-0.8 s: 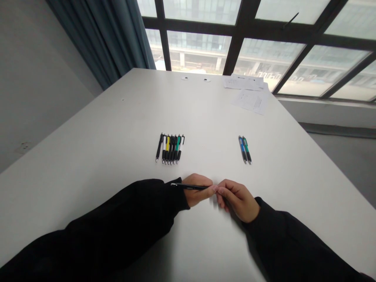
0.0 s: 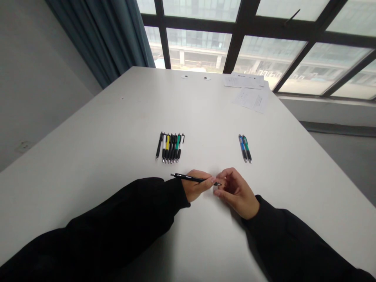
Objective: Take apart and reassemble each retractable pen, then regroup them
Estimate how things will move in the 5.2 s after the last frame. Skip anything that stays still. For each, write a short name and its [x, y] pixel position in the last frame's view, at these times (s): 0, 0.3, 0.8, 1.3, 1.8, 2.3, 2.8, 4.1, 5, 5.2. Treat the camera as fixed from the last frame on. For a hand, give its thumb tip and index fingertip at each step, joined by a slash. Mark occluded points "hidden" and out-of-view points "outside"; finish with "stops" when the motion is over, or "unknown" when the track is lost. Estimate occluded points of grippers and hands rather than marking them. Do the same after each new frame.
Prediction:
black retractable pen: [196, 179] [195, 179] [196, 180] [198, 177] [196, 171] [193, 166] [194, 166] [189, 163] stops
silver pen tip cone: [219, 184] [218, 184] [219, 185] [221, 183] [218, 185] hidden hidden [223, 176] stops
left hand: [217, 178]/[203, 190] [217, 178]/[203, 190] [217, 179]/[210, 191] [219, 186]/[216, 183] [218, 181]/[213, 182] [215, 174]/[211, 174] [216, 174]/[212, 175] [209, 170]/[205, 170] stops
right hand: [216, 189]/[219, 182] [216, 187]/[217, 183] [217, 187]/[219, 185] [218, 187]/[222, 188] [219, 190]/[220, 191] [227, 181]/[223, 179] [225, 179]/[219, 174] [230, 184]/[228, 185] [229, 181]/[228, 180] [229, 180]/[228, 180]

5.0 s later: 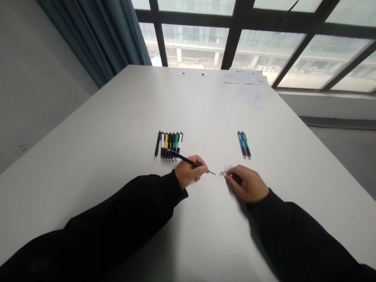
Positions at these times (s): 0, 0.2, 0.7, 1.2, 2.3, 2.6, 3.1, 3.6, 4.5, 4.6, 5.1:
black retractable pen: [189, 161] [189, 160] [189, 161] [191, 163] [184, 159] [184, 158] [202, 178] [220, 179] [224, 177] stops
thin ink refill: [212, 172] [212, 172] [212, 173] [216, 175] [224, 176] [224, 176] [224, 176] [224, 176] hidden hidden hidden
left hand: [209, 167]/[204, 168] [208, 167]/[205, 168] [208, 168]/[205, 169] [213, 170]/[208, 171] [206, 162]/[202, 163] [207, 162]/[204, 163] [225, 188]/[223, 180] [213, 182]/[212, 176] [208, 177]/[210, 176] stops
right hand: [228, 178]/[227, 176] [228, 177]/[227, 176] [229, 177]/[227, 177] [225, 182]/[224, 176] [238, 179]/[236, 179] [237, 178]/[236, 177] [226, 189]/[224, 186] [240, 183]/[242, 183] [243, 181]/[242, 180] stops

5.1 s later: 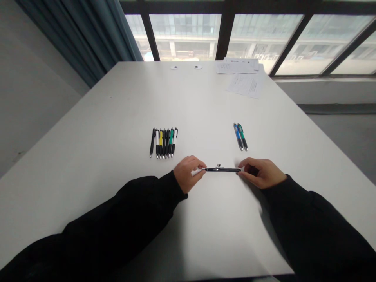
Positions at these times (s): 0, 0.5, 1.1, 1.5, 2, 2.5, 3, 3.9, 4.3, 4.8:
black retractable pen: [223, 170] [223, 170] [222, 170] [222, 170] [222, 170] [223, 170] [224, 177] [212, 190] [210, 195] [210, 197]
thin ink refill: hidden hidden hidden hidden hidden hidden [222, 166] [224, 173] [235, 166] [237, 168]
left hand: [203, 171]/[205, 169] [202, 171]/[206, 169] [201, 170]/[205, 170] [201, 171]/[205, 171] [201, 170]/[205, 171] [202, 170]/[205, 170] [206, 166]/[209, 166] [217, 182]/[218, 182] [216, 187]/[217, 188] [216, 191]/[218, 191]
right hand: [241, 173]/[240, 170] [241, 173]/[239, 170] [241, 173]/[240, 172] [241, 173]/[241, 171] [242, 173]/[241, 171] [241, 174]/[240, 171] [242, 175]/[246, 175] [232, 172]/[230, 173] [252, 165]/[248, 162] [251, 158]/[248, 159]

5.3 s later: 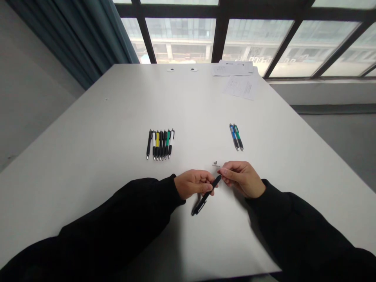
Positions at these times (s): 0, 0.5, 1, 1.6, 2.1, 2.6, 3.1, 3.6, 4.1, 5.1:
silver pen tip cone: [215, 162] [215, 162] [215, 162] [215, 162] [215, 162] [215, 162] [215, 162] [215, 162] [216, 167] [219, 177]
small pen spring: [216, 165] [216, 165] [216, 166] [228, 169] [225, 173] [226, 174] [225, 175] hidden hidden hidden
right hand: [220, 171]/[222, 176] [220, 173]/[220, 175] [220, 170]/[219, 168] [231, 166]/[235, 176] [229, 168]/[234, 178] [229, 167]/[234, 178] [228, 168]/[234, 179] [224, 174]/[222, 177] [217, 166]/[213, 165] [225, 175]/[220, 175]

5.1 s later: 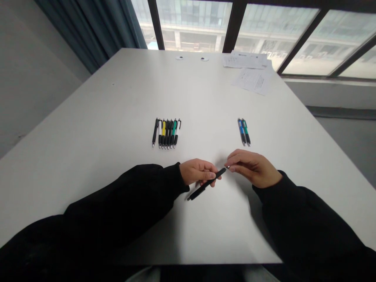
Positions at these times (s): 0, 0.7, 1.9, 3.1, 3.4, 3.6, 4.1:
black retractable pen: [207, 184] [206, 184] [205, 184] [205, 187] [209, 183] [213, 156] [226, 162]
silver pen tip cone: [227, 167] [228, 169] [227, 172] [224, 163] [223, 161] [197, 143] hidden
left hand: [220, 176]/[220, 179] [220, 175]/[220, 179] [220, 178]/[220, 183] [221, 180]/[219, 184] [220, 173]/[218, 176] [213, 156]/[212, 154] [222, 183]/[217, 171]
right hand: [231, 168]/[226, 167] [230, 170]/[225, 169] [228, 169]/[231, 179] [224, 169]/[231, 181] [225, 168]/[224, 174] [226, 169]/[223, 163] [240, 142]/[229, 152]

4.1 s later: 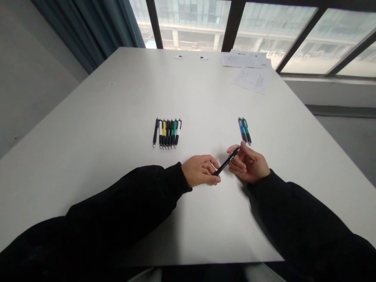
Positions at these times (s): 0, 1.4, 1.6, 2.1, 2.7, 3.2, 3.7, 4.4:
black retractable pen: [227, 161] [218, 147] [217, 148] [217, 149] [217, 149] [225, 162] [210, 144] [231, 133]
left hand: [224, 183]/[218, 170] [201, 148]/[198, 145] [201, 146]/[198, 145] [200, 143]/[196, 150] [198, 142]/[194, 156] [217, 175]/[214, 177] [215, 158]/[209, 165] [214, 160]/[210, 165]
right hand: [241, 142]/[230, 152] [237, 152]/[237, 149] [236, 151]/[237, 150] [238, 149]/[237, 154] [238, 148]/[239, 161] [240, 143]/[235, 153] [209, 168]/[214, 172] [236, 144]/[238, 150]

